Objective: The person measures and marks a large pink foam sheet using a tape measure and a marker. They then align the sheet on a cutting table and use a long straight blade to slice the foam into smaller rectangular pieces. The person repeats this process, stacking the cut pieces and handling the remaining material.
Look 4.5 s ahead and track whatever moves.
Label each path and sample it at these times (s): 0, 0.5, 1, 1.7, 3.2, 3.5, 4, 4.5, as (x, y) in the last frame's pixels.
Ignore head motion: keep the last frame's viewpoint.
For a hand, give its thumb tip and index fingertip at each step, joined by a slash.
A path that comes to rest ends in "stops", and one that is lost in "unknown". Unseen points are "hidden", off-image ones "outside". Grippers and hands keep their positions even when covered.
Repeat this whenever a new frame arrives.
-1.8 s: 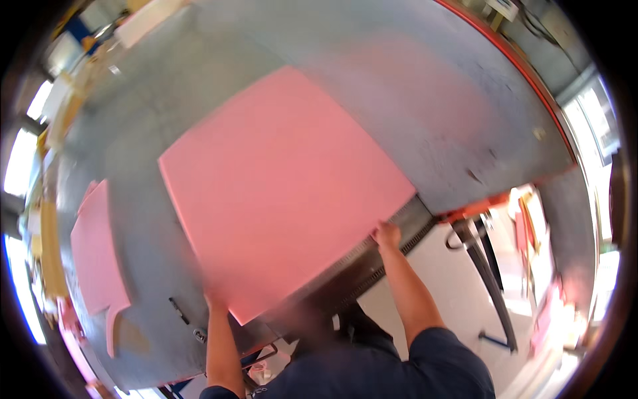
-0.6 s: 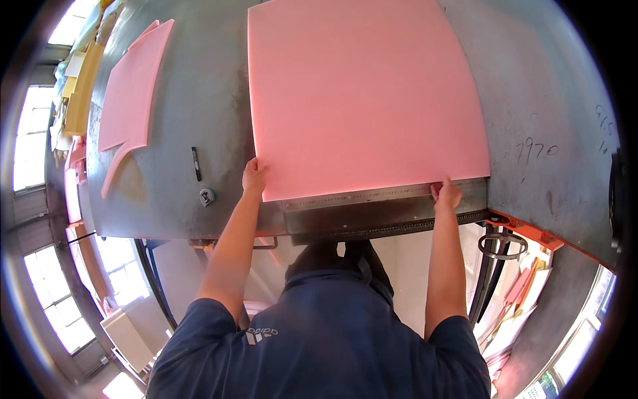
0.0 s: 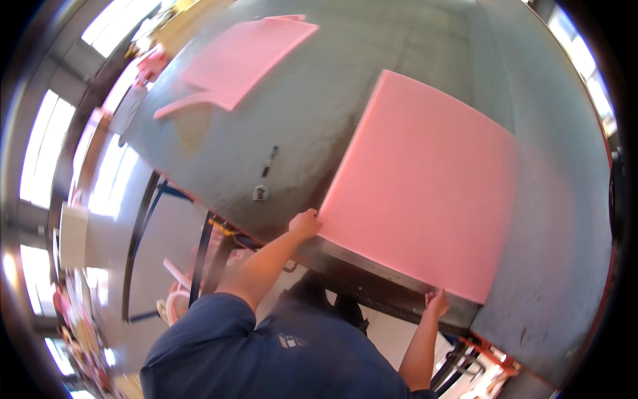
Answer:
blue and silver tape measure: (260, 194) (268, 198) (258, 204) (257, 202) (325, 248) (326, 257) (317, 264) (314, 281)
black marker pen: (269, 162) (269, 162) (275, 163) (278, 183) (362, 248) (356, 253) (338, 256) (321, 271)
left hand: (319, 221)/(313, 213) (273, 207)/(267, 193) (258, 212)/(256, 198) (282, 206)/(279, 207) (316, 249)/(318, 241) (325, 265)/(309, 253) (317, 270)/(303, 256) (310, 282)/(306, 267)
right hand: (445, 287)/(435, 291) (354, 228)/(353, 235) (279, 165)/(289, 169) (287, 183)/(287, 187) (341, 256)/(353, 237) (335, 262)/(349, 243) (325, 271)/(332, 254) (317, 289)/(315, 273)

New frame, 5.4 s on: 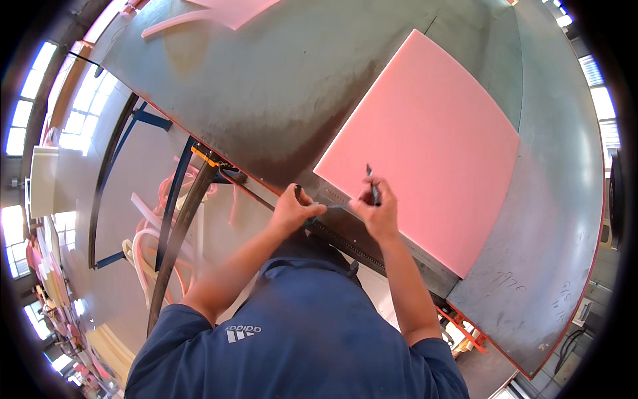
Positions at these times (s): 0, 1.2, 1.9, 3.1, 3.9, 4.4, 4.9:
blue and silver tape measure: (308, 211) (315, 216) (318, 211) (318, 211) (315, 212) (276, 173) (264, 128)
black marker pen: (373, 187) (386, 146) (390, 147) (387, 141) (376, 136) (389, 141) (382, 142)
left hand: (321, 211)/(303, 200) (316, 196)/(308, 196) (319, 190)/(311, 189) (321, 190)/(312, 192) (317, 192)/(310, 192) (275, 147)/(271, 151) (265, 102)/(259, 102)
right hand: (354, 202)/(363, 184) (379, 144)/(384, 132) (387, 145)/(390, 137) (384, 138)/(385, 134) (373, 130)/(373, 139) (387, 136)/(385, 142) (380, 137)/(379, 142)

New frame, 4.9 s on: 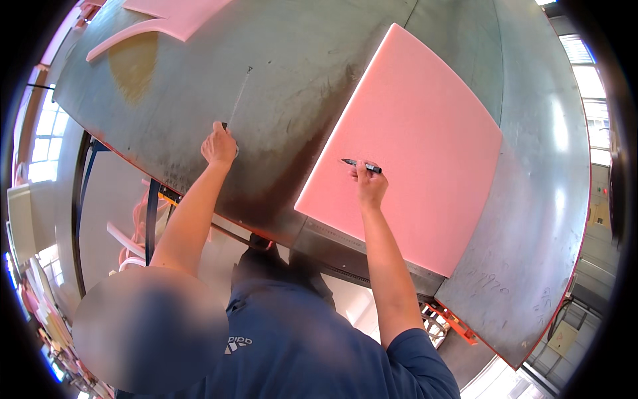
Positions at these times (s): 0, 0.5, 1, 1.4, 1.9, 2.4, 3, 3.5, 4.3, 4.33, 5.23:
large pink foam sheet: (409, 155) (409, 155) (409, 155) (409, 155) (409, 155) (404, 159) (404, 162) (392, 164) (421, 149) (420, 149) (408, 155)
black marker pen: (362, 166) (336, 173) (314, 197) (218, 111) (236, 113) stops
left hand: (227, 130)/(220, 131) (282, 170)/(268, 173) (304, 201)/(292, 198) (215, 127)/(202, 129) (261, 142)/(258, 127) (306, 174)/(306, 152) (303, 164)/(305, 144) (307, 156)/(311, 139) (315, 171)/(321, 148) (315, 171)/(322, 149) (311, 168)/(319, 149)
right hand: (361, 162)/(359, 165) (344, 167)/(332, 171) (313, 191)/(307, 192) (332, 213)/(333, 209) (375, 237)/(393, 230) (368, 239)/(386, 233) (370, 233)/(390, 228) (379, 229)/(398, 224) (382, 236)/(402, 230) stops

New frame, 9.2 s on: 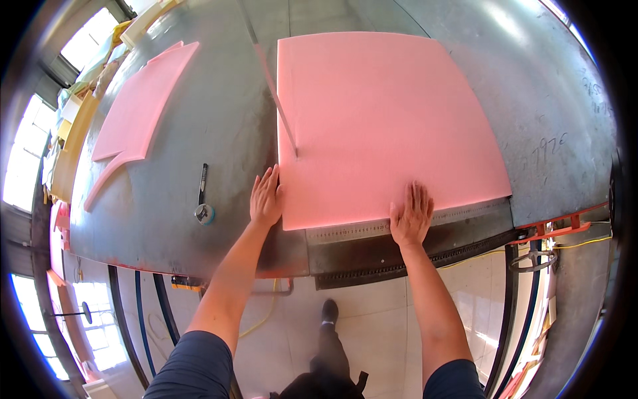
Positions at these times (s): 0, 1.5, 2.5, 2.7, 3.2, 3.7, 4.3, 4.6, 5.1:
large pink foam sheet: (389, 128) (385, 119) (393, 124) (394, 122) (403, 108) outside (365, 148) (361, 133) (394, 141)
left hand: (281, 185)/(276, 165) (283, 195)/(276, 179) (289, 220)/(283, 207) (324, 249)/(315, 247) (306, 169)/(295, 171) unknown
right hand: (395, 203)/(412, 183) (390, 216)/(406, 195) (390, 220)/(407, 198) (391, 220)/(407, 198) (408, 220)/(411, 189) (363, 38)/(389, 9) (386, 220)/(388, 218) (423, 225)/(422, 228) (456, 233)/(455, 233)

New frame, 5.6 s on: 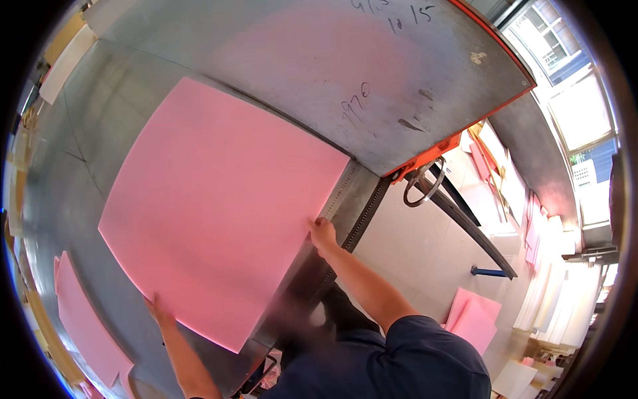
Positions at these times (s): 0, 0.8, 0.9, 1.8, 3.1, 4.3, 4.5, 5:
large pink foam sheet: (221, 209) (223, 199) (224, 197) (217, 202) (196, 205) stops
blue and silver tape measure: hidden hidden hidden hidden hidden (189, 361) (192, 358) (252, 363)
black marker pen: hidden hidden hidden hidden (170, 349) (178, 323) (194, 326) (230, 340)
left hand: (155, 292)/(146, 287) (146, 276)/(139, 270) (147, 276)/(140, 270) (180, 293)/(176, 295) (187, 351)/(184, 356) (197, 348)/(191, 358) (205, 349)/(198, 356) (274, 350)/(250, 351)
right hand: (308, 219)/(311, 223) (308, 213)/(311, 219) (308, 214)/(311, 220) (315, 218)/(317, 227) (285, 241)/(291, 249) (178, 313)/(179, 305) (202, 324)/(199, 315) (256, 341)/(242, 333)

